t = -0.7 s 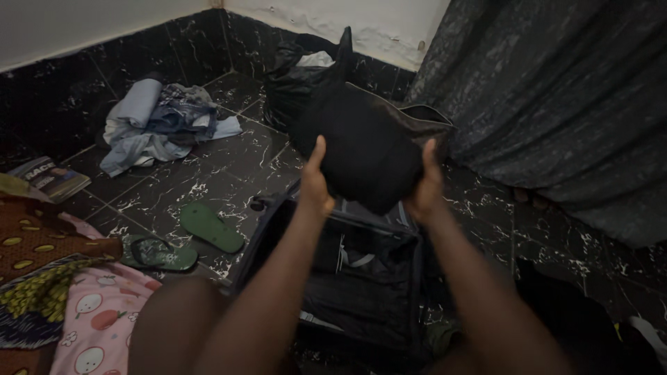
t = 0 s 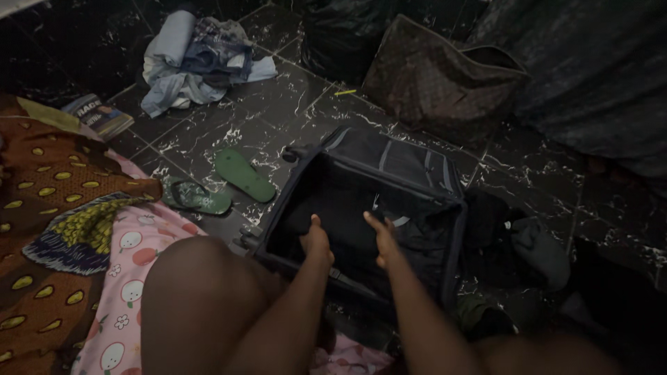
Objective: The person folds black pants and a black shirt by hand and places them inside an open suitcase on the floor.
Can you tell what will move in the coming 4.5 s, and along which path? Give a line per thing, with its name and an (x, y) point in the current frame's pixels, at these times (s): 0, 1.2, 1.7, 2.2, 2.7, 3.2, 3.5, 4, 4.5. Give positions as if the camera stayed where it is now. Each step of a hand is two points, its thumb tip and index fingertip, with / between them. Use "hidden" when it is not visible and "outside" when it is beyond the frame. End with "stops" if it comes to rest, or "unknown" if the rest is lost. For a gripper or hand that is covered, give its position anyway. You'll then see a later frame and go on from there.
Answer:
folded black garment: (346, 226) (331, 236) (341, 235) (342, 238) (341, 234) (352, 228) (351, 231) (349, 231) (343, 231)
left hand: (314, 215)/(309, 229) (304, 228)/(294, 233) (317, 188)/(321, 203) (332, 183)/(323, 185) (337, 206)/(336, 193) (346, 202)/(332, 218) (336, 200)/(342, 201) (329, 203)/(332, 199) (315, 187)/(322, 189)
right hand: (366, 215)/(377, 215) (349, 243)/(364, 232) (371, 217)/(386, 231) (363, 209)/(361, 217) (364, 216)/(375, 213) (369, 205)/(366, 207) (375, 203)/(368, 206) (362, 225)/(380, 216) (373, 197)/(378, 205)

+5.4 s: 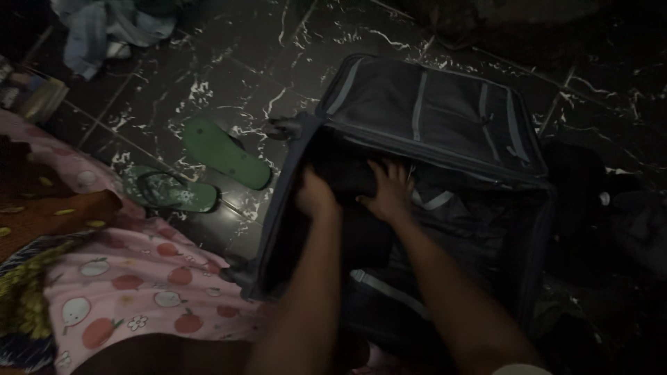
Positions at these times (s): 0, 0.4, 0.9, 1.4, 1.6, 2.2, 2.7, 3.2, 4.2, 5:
left hand: (307, 163)/(310, 164) (310, 211)/(291, 230) (313, 210)/(313, 206) (316, 198)/(327, 201) (313, 203)/(326, 201) (374, 218)/(330, 184) (376, 224)/(328, 184) (372, 207)/(335, 177) (363, 198)/(315, 183) (382, 218)/(335, 184)
right hand: (357, 201)/(372, 160) (390, 189)/(397, 210) (365, 220)/(398, 202) (370, 218)/(379, 206) (371, 216)/(379, 206) (369, 211)/(378, 204) (386, 174)/(408, 163) (406, 184)/(424, 182) (384, 208)/(396, 209) (385, 212)/(391, 208)

